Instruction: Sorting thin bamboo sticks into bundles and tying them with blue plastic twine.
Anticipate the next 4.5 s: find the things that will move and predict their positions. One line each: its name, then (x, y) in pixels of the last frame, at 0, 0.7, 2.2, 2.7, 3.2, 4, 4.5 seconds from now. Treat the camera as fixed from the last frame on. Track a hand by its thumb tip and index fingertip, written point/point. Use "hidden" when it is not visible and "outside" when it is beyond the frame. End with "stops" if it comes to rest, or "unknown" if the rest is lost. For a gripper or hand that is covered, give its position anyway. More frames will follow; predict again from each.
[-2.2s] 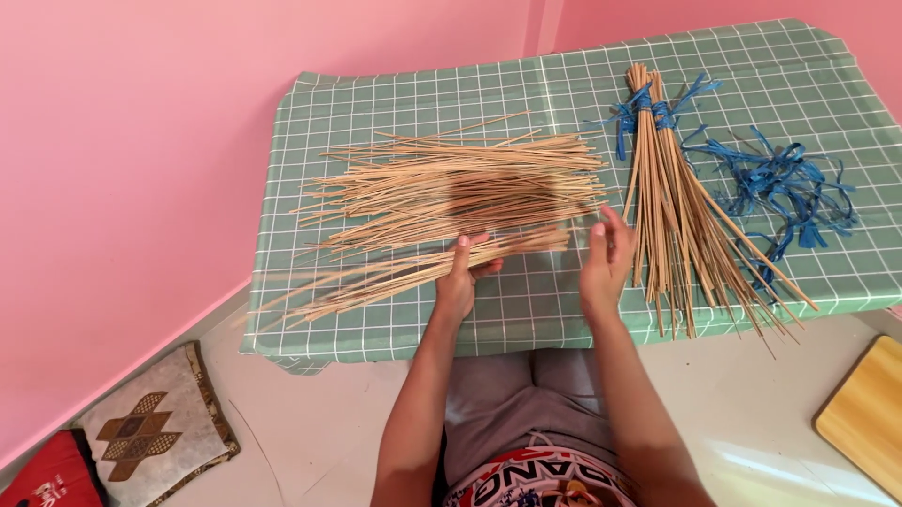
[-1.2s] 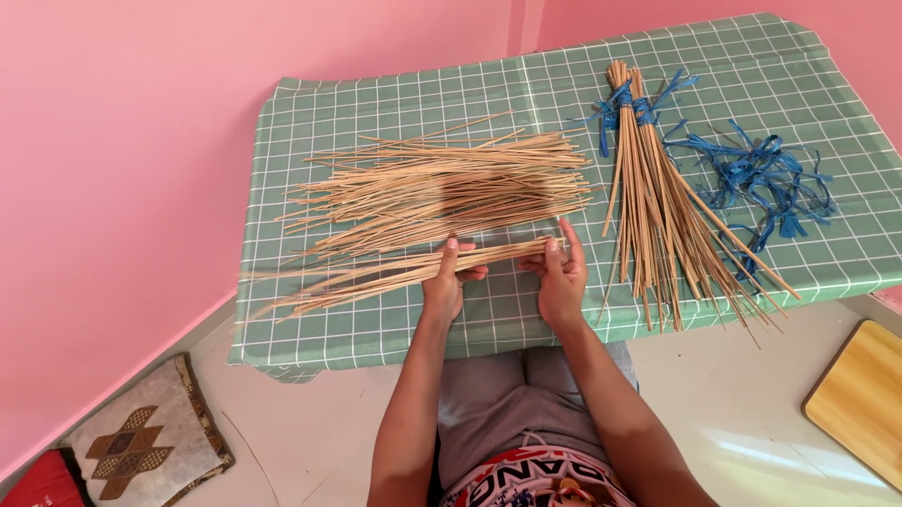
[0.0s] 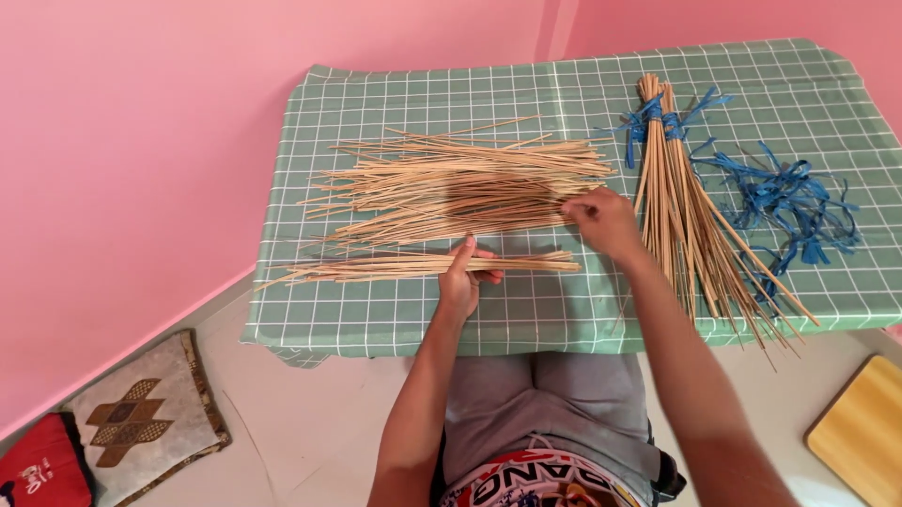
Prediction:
left hand: (465, 240)/(488, 256) (470, 242)/(492, 258) (475, 241)/(493, 234) (467, 237)/(493, 241) (472, 243)/(493, 252) (461, 243)/(491, 262) (462, 242)/(493, 253)
right hand: (565, 210)/(566, 205) (583, 199)/(580, 198) (526, 247)/(521, 248) (572, 264)/(633, 228) (574, 254)/(587, 235) (596, 256)/(595, 253) (634, 225)/(632, 227)

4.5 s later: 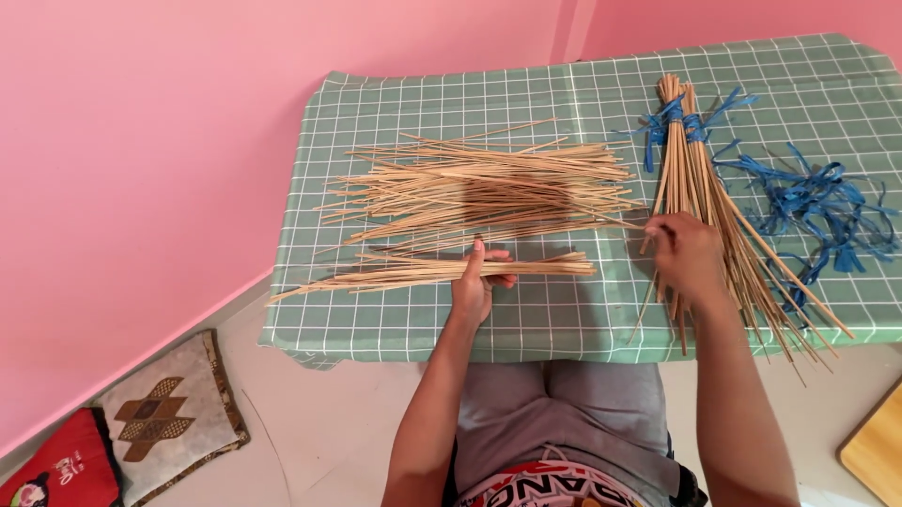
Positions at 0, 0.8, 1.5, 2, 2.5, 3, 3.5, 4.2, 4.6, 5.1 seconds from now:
thin bamboo stick: (524, 194) (555, 205) hidden hidden hidden hidden hidden hidden hidden hidden
left hand: (475, 244)/(505, 256) (476, 243)/(504, 240) (479, 243)/(500, 235) (495, 246)/(508, 241) (481, 242)/(502, 245) (483, 244)/(503, 248) (481, 244)/(502, 251) stops
right hand: (650, 230)/(648, 232) (690, 217)/(688, 208) (569, 248)/(567, 244) (567, 251)/(565, 249) (590, 268)/(634, 235) (587, 270)/(626, 234) (587, 273)/(618, 233) (588, 276)/(619, 240) (587, 277)/(625, 237) (596, 217)/(599, 206)

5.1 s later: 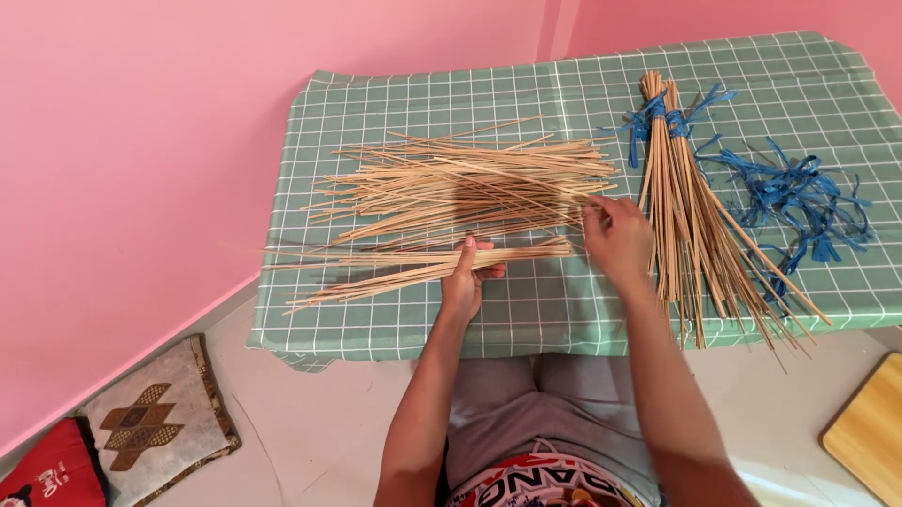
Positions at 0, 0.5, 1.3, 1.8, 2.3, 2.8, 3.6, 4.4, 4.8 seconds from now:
right hand: (585, 212)/(588, 201) (594, 211)/(591, 208) (553, 243)/(539, 242) (594, 260)/(658, 226) (591, 265)/(647, 230) (587, 264)/(627, 229) (577, 245)/(598, 229) (583, 253)/(625, 223) (564, 253)/(582, 227)

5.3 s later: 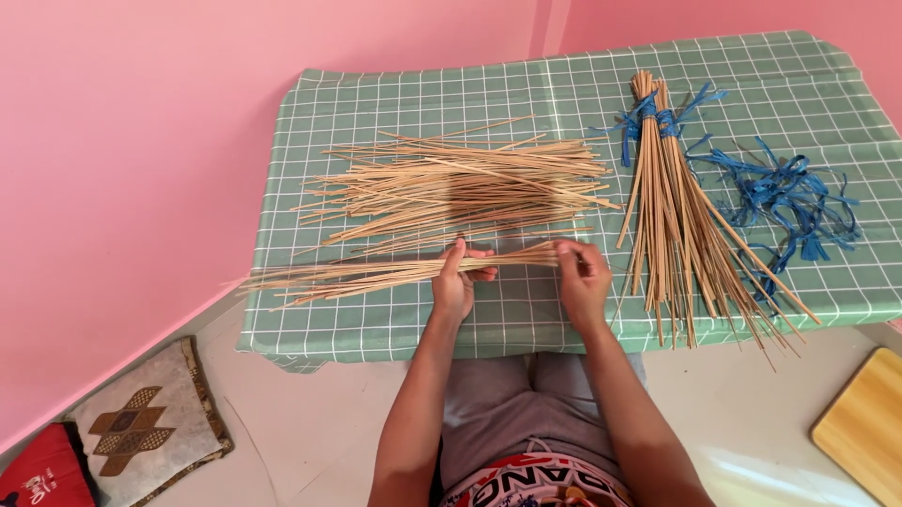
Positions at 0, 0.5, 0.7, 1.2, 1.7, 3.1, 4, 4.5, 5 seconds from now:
left hand: (458, 241)/(482, 256) (460, 241)/(483, 258) (460, 241)/(483, 257) (460, 240)/(485, 237) (458, 239)/(483, 238) (455, 239)/(481, 245) stops
right hand: (560, 246)/(557, 241) (575, 229)/(572, 226) (580, 222)/(579, 222) (641, 186)/(639, 174) (562, 229)/(575, 199) (580, 234)/(583, 235) (584, 254)/(623, 205) (572, 256)/(580, 218) (582, 199)/(585, 183)

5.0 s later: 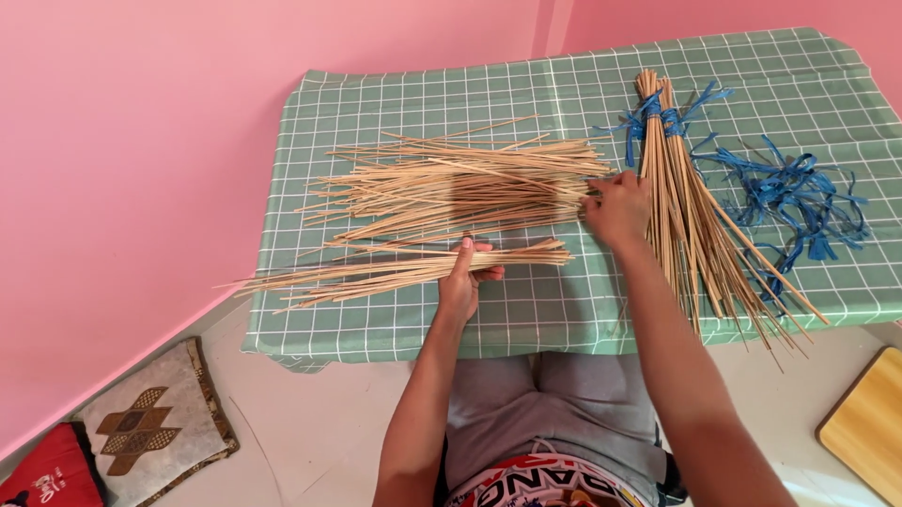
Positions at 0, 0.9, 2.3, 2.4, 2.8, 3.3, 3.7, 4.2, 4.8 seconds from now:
right hand: (587, 200)/(590, 183) (648, 191)/(643, 183) (541, 248)/(536, 248) (543, 250)/(537, 251) (561, 252)/(600, 219) (585, 251)/(639, 232) (581, 250)/(604, 230) (577, 274)/(612, 229) (544, 260)/(577, 225)

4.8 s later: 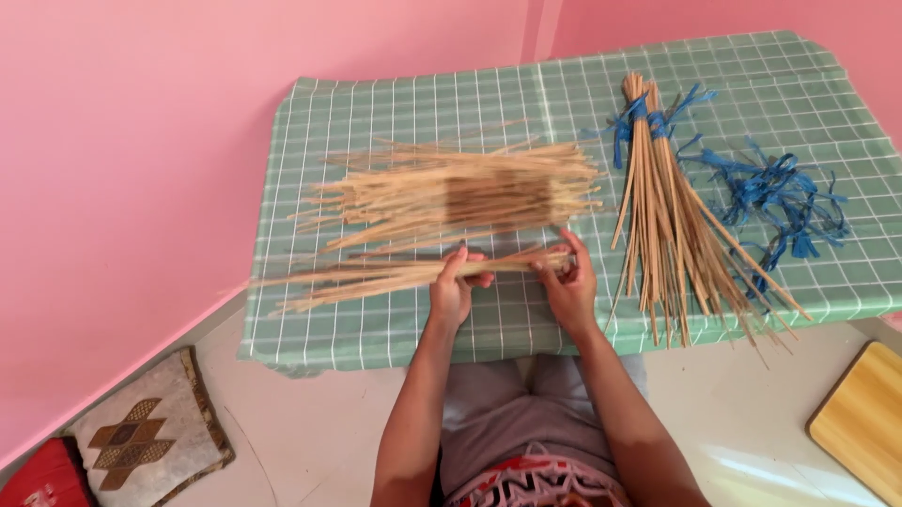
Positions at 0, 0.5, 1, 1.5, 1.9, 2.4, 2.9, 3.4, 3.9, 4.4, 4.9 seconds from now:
untied bundle of thin bamboo sticks: (420, 275) (423, 279) (424, 284) (437, 268) (446, 255) (440, 269) (448, 267) (434, 268) stops
long thin bamboo stick: hidden hidden hidden hidden hidden hidden hidden hidden (452, 157) (437, 166) (407, 248)
left hand: (461, 251)/(479, 257) (467, 254)/(483, 256) (472, 259)/(487, 251) (457, 258)/(471, 238) (444, 249)/(456, 228) (426, 232)/(454, 261) (460, 242)/(483, 267) (450, 243)/(468, 268) (450, 243)/(476, 261) (452, 243)/(479, 243) (455, 246)/(472, 234)
right hand: (536, 264)/(568, 229) (546, 250)/(579, 221) (589, 224)/(547, 218) (601, 236)/(574, 251) (622, 236)/(596, 252) (621, 232)/(588, 257) (626, 209)/(609, 232) (569, 180)/(567, 166) (590, 174)/(583, 174) (601, 197)/(596, 190) (564, 244)/(558, 236)

